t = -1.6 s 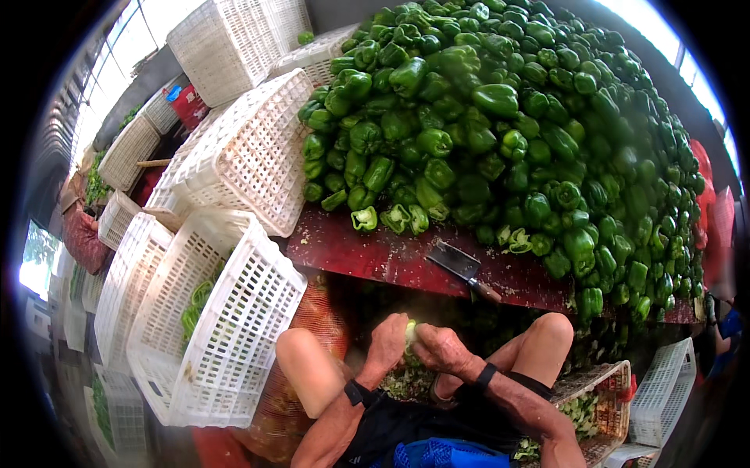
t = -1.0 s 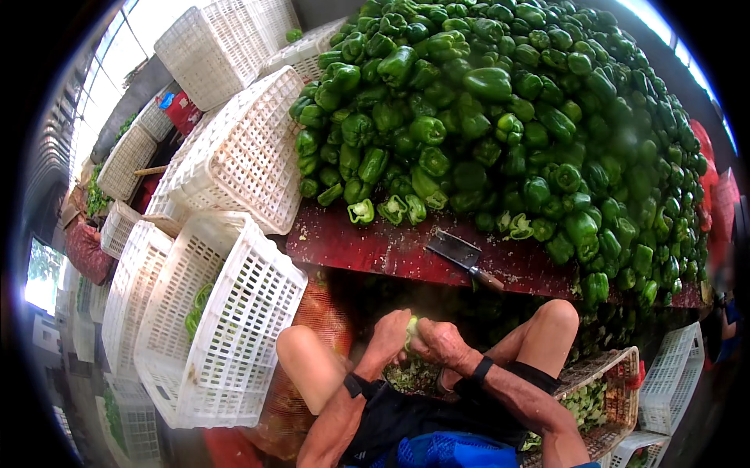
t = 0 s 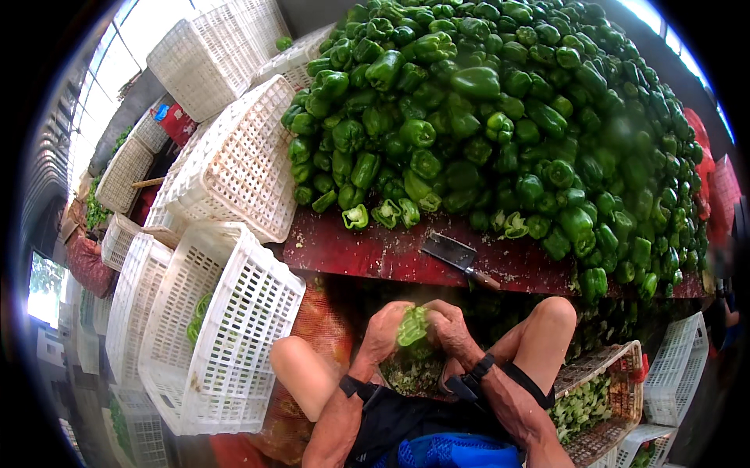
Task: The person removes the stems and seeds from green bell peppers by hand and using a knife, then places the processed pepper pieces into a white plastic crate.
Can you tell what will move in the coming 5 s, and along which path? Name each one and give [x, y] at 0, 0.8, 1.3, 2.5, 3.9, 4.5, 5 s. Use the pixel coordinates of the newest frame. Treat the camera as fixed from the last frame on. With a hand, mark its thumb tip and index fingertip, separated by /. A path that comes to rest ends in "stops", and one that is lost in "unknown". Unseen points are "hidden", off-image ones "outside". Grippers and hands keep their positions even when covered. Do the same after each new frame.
green pepper half: [411, 326] [402, 335] [419, 347] [414, 339] [369, 335] hidden hidden
green pepper half: [516, 225] [516, 225] [515, 224] [427, 315] [362, 335] hidden hidden
left hand: [401, 311]/[409, 305] [403, 313]/[410, 321] [423, 324]/[427, 322] [417, 323]/[426, 317] [365, 318]/[356, 301] [202, 344]/[186, 331] [401, 351]/[402, 334]
right hand: [428, 314]/[421, 315] [527, 235]/[530, 232] [520, 235]/[525, 233] [439, 320]/[428, 323] [383, 302]/[367, 306] [506, 232]/[506, 214] [485, 234]/[495, 223]

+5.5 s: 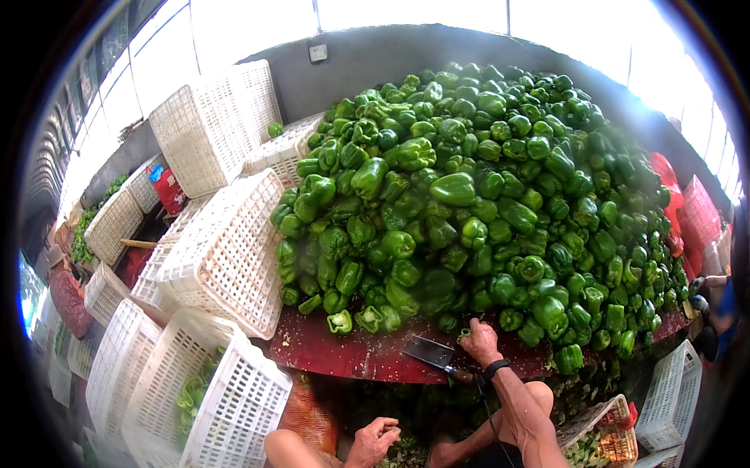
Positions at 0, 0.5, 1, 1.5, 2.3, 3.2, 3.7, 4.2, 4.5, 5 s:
green pepper half: [465, 336] [444, 362] [418, 392] [386, 425] [155, 384] hidden hidden hidden hidden hidden
green pepper half: [390, 317] [390, 317] [390, 317] [390, 317] [390, 317] [393, 407] [397, 418] [407, 417] [395, 421] [368, 424]
left hand: [393, 430]/[393, 423] [400, 418]/[403, 415] [399, 416]/[399, 415] [374, 403]/[394, 408] [200, 395]/[188, 381] [375, 400]/[387, 396] [401, 413]/[396, 410] [410, 418]/[407, 412] [388, 408]/[391, 410] [351, 398]/[370, 398]
right hand: [463, 337]/[471, 327] [390, 426]/[386, 418] [386, 425]/[385, 423] [451, 402]/[440, 406] [500, 375]/[500, 369] [406, 396]/[399, 393] [401, 420]/[407, 414] [393, 422]/[398, 416] [398, 423]/[398, 416] [452, 412]/[438, 402]

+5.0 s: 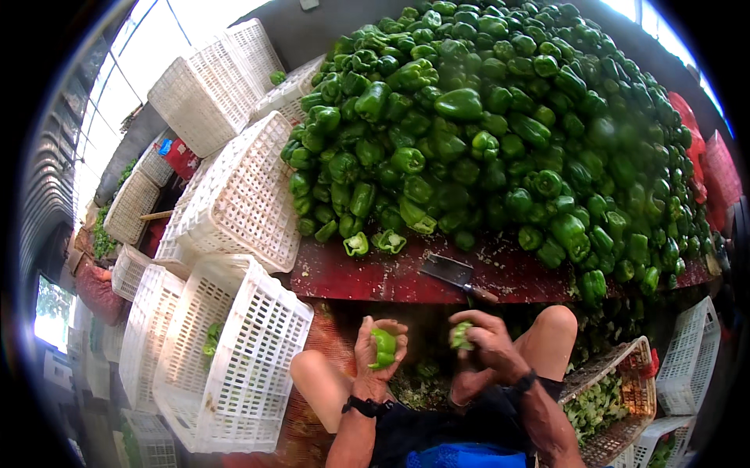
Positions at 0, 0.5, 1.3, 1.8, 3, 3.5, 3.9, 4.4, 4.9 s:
green pepper half: [382, 349] [330, 360] hidden hidden hidden hidden hidden hidden hidden
green pepper half: [356, 245] [356, 245] [356, 245] [372, 260] [424, 356] hidden hidden hidden [416, 359]
left hand: [365, 322]/[384, 321] [310, 348]/[309, 337] [350, 254]/[336, 253] [372, 267]/[365, 254] [422, 342]/[424, 337] [427, 347]/[427, 337] [427, 350]/[426, 338] [427, 347]/[426, 336] [415, 340]/[418, 341]
right hand: [468, 334]/[453, 324] [594, 380]/[603, 377] [460, 343]/[458, 334] [445, 344]/[443, 336] [424, 361]/[426, 344] [428, 364]/[426, 344] [420, 360]/[425, 345] [420, 360]/[423, 347] [423, 358]/[414, 346]

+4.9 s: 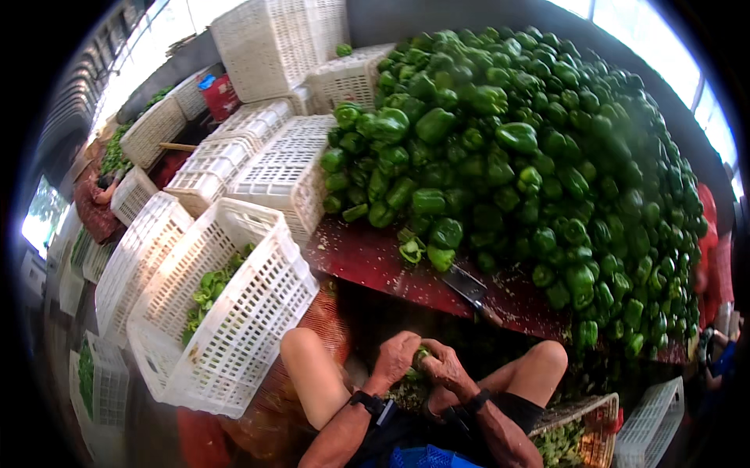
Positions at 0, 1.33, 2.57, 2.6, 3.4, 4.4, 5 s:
green pepper half: [420, 358] [396, 343] hidden hidden hidden hidden hidden
green pepper half: [411, 250] [411, 250] [411, 250] [411, 250] [403, 286] [408, 339] [419, 339]
left hand: [416, 340]/[418, 342] [393, 327]/[392, 319] [404, 326]/[398, 316] [404, 327]/[398, 318] [390, 311]/[393, 306] [402, 317]/[420, 322] [415, 320]/[432, 310]
right hand: [422, 359]/[414, 346] [399, 369]/[401, 367] [483, 291]/[479, 281] [467, 282]/[463, 274] [406, 286]/[411, 286] [478, 343]/[473, 342] [424, 339]/[422, 328]

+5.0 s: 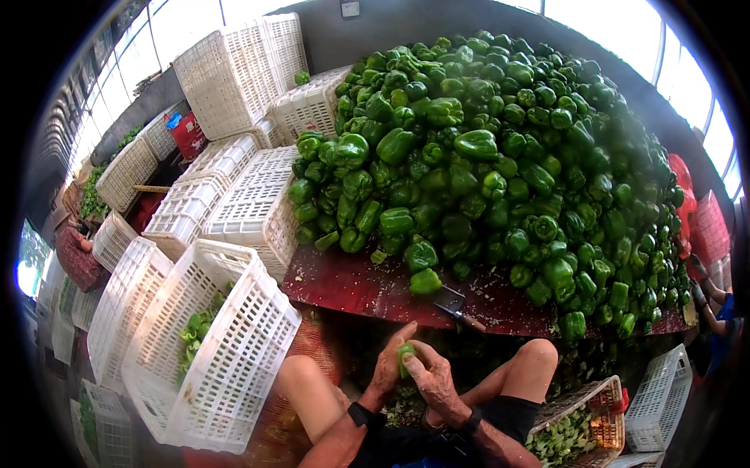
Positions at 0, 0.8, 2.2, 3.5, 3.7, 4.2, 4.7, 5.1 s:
cleaver with wooden handle: [452, 304] [452, 304] [448, 296] [425, 302] [388, 286] [445, 277] [452, 295] [429, 292]
green pepper half: [405, 357] [239, 289] hidden hidden hidden hidden hidden hidden
light green bell pepper: [425, 282] [425, 282] [405, 290] [391, 282] [337, 244] stops
green bell pepper: [421, 255] [421, 255] [421, 255] [421, 255] [421, 255] [419, 260] [423, 292] [427, 291]
green pepper half: hidden hidden hidden [411, 278] [362, 255] stops
left hand: [399, 339]/[415, 327] [356, 348]/[367, 339] [401, 308]/[390, 297] [378, 306]/[368, 300] [343, 293]/[331, 288] [410, 268]/[402, 256] [414, 298]/[404, 289] [410, 299]/[401, 290]
right hand: [409, 356]/[407, 346] [265, 303]/[267, 270] [459, 326]/[468, 322] [423, 336]/[431, 339] [396, 321]/[404, 323] [444, 312]/[451, 317] [453, 337]/[456, 336] [426, 323]/[433, 329]

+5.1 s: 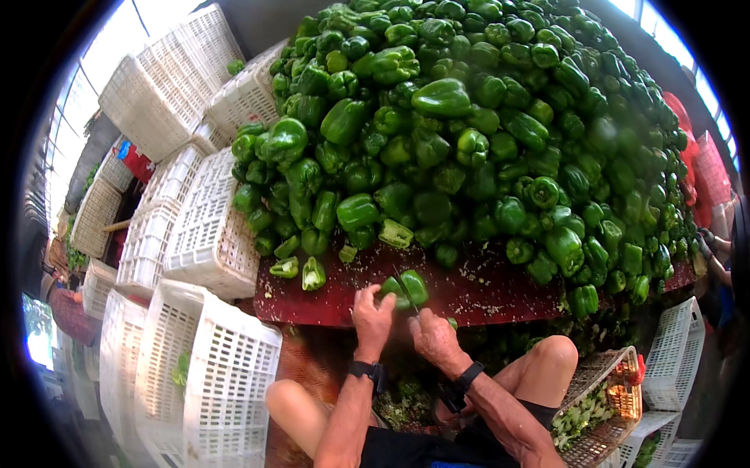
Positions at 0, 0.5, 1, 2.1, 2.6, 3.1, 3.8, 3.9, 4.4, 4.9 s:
cleaver with wooden handle: [407, 294] [443, 307] [380, 289] [437, 311] [442, 318] [408, 315] [401, 303] [402, 289] [419, 300] [439, 306]
green bell pepper: [404, 290] [372, 306] [309, 276] [327, 290] stops
green bell pepper: [357, 212] [357, 212] [357, 212] [380, 252] [410, 302] [403, 295] [405, 293] [403, 288] [386, 293] [358, 288]
left hand: [389, 296]/[378, 287] [379, 310]/[358, 289] [319, 270]/[301, 248] [376, 250]/[357, 239] [403, 307]/[391, 294] [397, 308]/[386, 294] [390, 294]/[384, 288] [390, 294]/[382, 287] [378, 298]/[369, 282] [345, 288]/[344, 272]
right hand: [412, 322]/[421, 326] [438, 326]/[444, 318] [388, 320]/[399, 320] [444, 351]/[447, 343] [449, 355]/[452, 351] [414, 336]/[424, 338] [405, 324]/[413, 325] [409, 321]/[415, 323] [439, 323]/[441, 316] [438, 328]/[444, 324]

